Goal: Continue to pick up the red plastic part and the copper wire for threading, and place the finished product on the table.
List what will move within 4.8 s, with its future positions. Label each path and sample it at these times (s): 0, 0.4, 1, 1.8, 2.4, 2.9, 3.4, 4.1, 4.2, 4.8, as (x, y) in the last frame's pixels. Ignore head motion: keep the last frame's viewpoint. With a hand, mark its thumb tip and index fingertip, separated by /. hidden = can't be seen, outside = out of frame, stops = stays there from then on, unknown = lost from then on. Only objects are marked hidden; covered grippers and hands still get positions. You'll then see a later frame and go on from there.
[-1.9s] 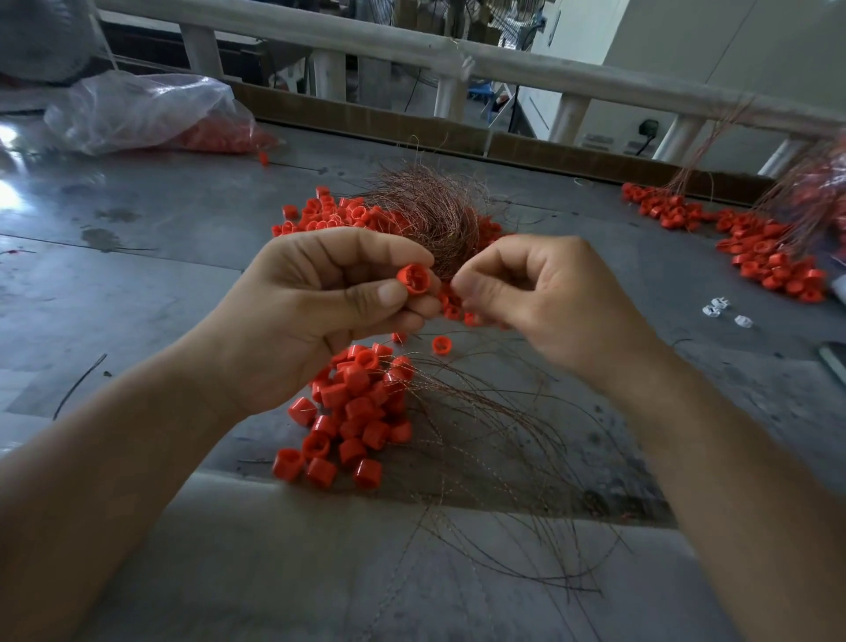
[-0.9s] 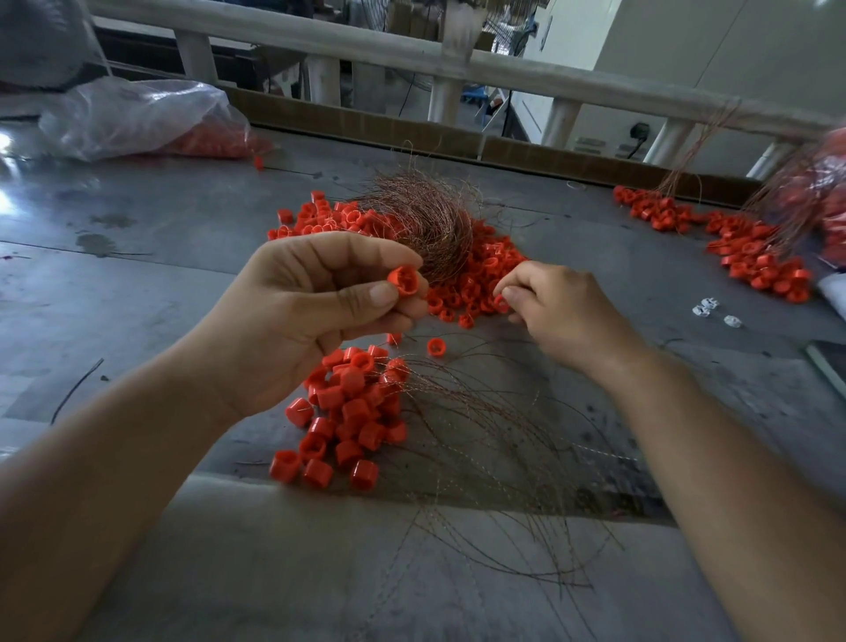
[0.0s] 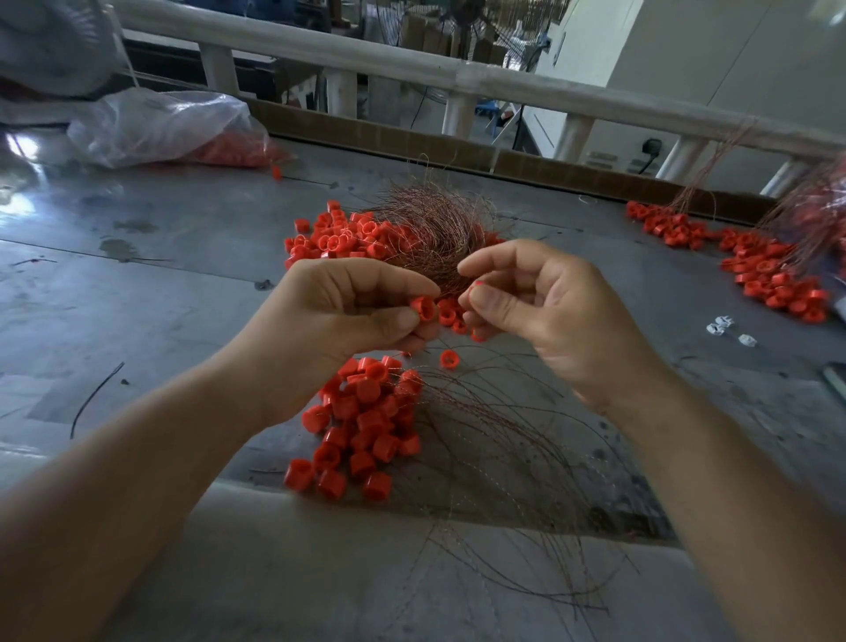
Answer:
red plastic cap with wire: (423, 308) (423, 307) (420, 314) (427, 323) hidden hidden (426, 329) (368, 367) (368, 368) hidden
small red plastic insert: (475, 287) (435, 307) (427, 314) (431, 323) hidden hidden hidden hidden hidden hidden
left hand: (412, 329)/(450, 293) (418, 328)/(435, 294) (417, 333)/(434, 307) (418, 348)/(450, 324) (452, 342)/(470, 294) (446, 372)/(453, 268) (435, 315)/(442, 252) (367, 324)/(396, 289) (361, 340)/(397, 307) (328, 293)/(351, 243)
right hand: (460, 297)/(457, 276) (418, 326)/(423, 292) (412, 332)/(420, 301) (416, 334)/(416, 298) (403, 352)/(411, 343) (413, 362)/(412, 356) (424, 345)/(410, 306) (444, 344)/(451, 348) (445, 358)/(449, 361) (447, 369)/(444, 373)

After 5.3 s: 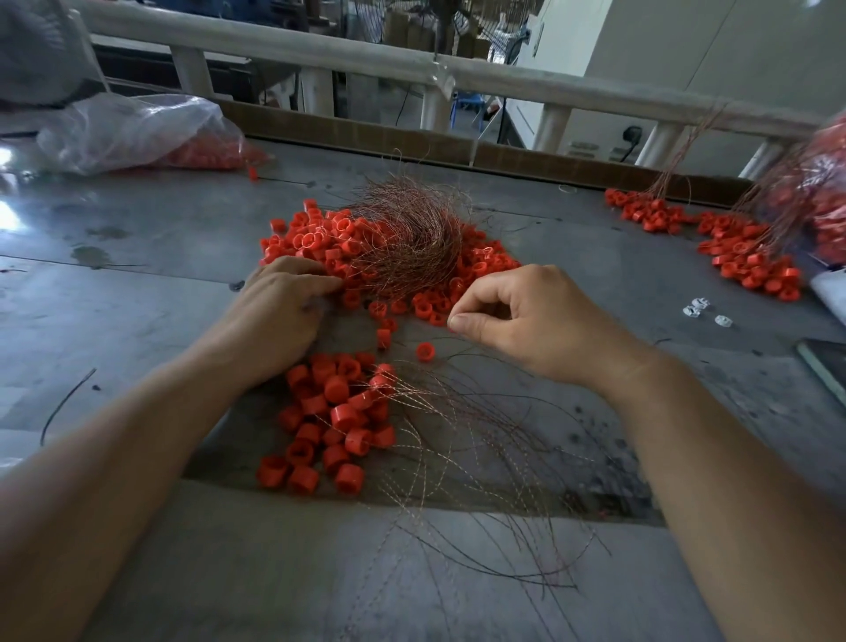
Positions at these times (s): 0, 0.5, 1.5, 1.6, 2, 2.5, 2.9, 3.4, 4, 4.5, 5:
red plastic cap: hidden (289, 275) (366, 292) (377, 291) (382, 301) (384, 294) (380, 292) (390, 283) (385, 284) (391, 300) (388, 297)
thin copper wire: hidden hidden hidden hidden (448, 245) (411, 285) (403, 293) (415, 285) (415, 286) (528, 415) (443, 398)
left hand: (319, 294)/(339, 268) (322, 264)/(330, 267) (383, 319)/(385, 284) (383, 325)/(390, 278) (396, 338)/(410, 282) (392, 332)/(391, 288) (392, 328)/(390, 284) (373, 314)/(403, 256) (380, 315)/(403, 266) (374, 325)/(407, 297) (374, 322)/(403, 292)
right hand: (441, 318)/(443, 326) (464, 288)/(462, 295) (466, 270)/(459, 256) (472, 254)/(472, 225) (453, 239)/(444, 224) (420, 274)/(412, 273) (398, 301)/(401, 294) (403, 291)/(421, 286) (414, 293)/(420, 285) (396, 327)/(418, 300) (484, 275)/(490, 285)

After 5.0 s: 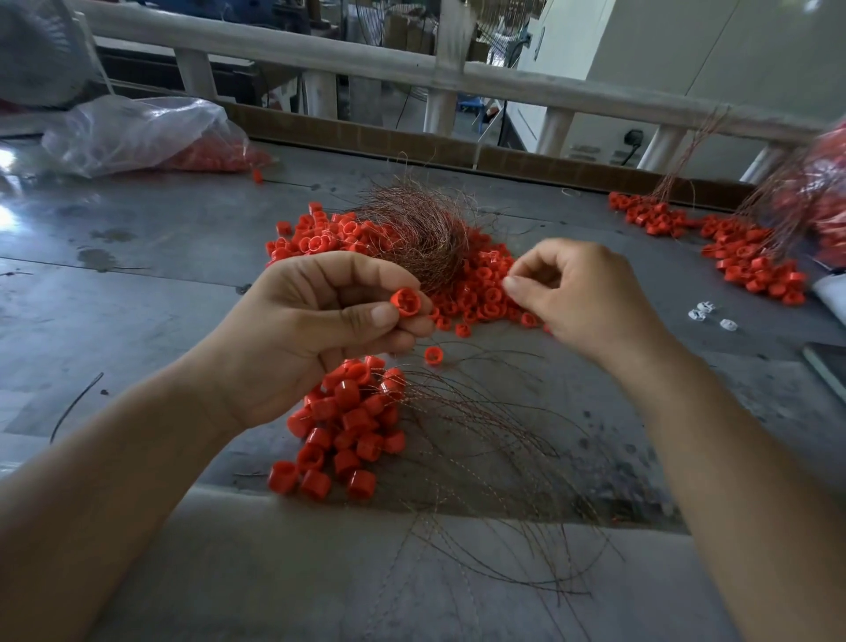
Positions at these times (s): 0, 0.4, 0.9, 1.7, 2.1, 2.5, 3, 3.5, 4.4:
red plastic cap: (406, 302) (404, 300) (403, 304) (399, 311) (402, 316) (402, 318) (411, 325) (397, 342) (376, 369)
small red plastic insert: hidden hidden (500, 275) (410, 309) (408, 316) (406, 318) hidden hidden hidden
thin copper wire: (463, 404) (465, 403) (466, 405) hidden hidden hidden hidden hidden (488, 398)
left hand: (392, 327)/(421, 297) (388, 325)/(420, 293) (394, 323)/(420, 294) (397, 334)/(421, 302) (399, 338)/(425, 305) (394, 340)/(427, 308) (416, 350)/(429, 261) (427, 344)/(436, 262) (372, 369)/(388, 359)
right hand: (496, 279)/(502, 289) (515, 318)/(520, 311) (484, 285)/(487, 264) (400, 323)/(395, 275) (402, 328)/(400, 294) (393, 329)/(395, 282) (391, 327)/(393, 325) (372, 348)/(387, 332) (428, 379)/(429, 374)

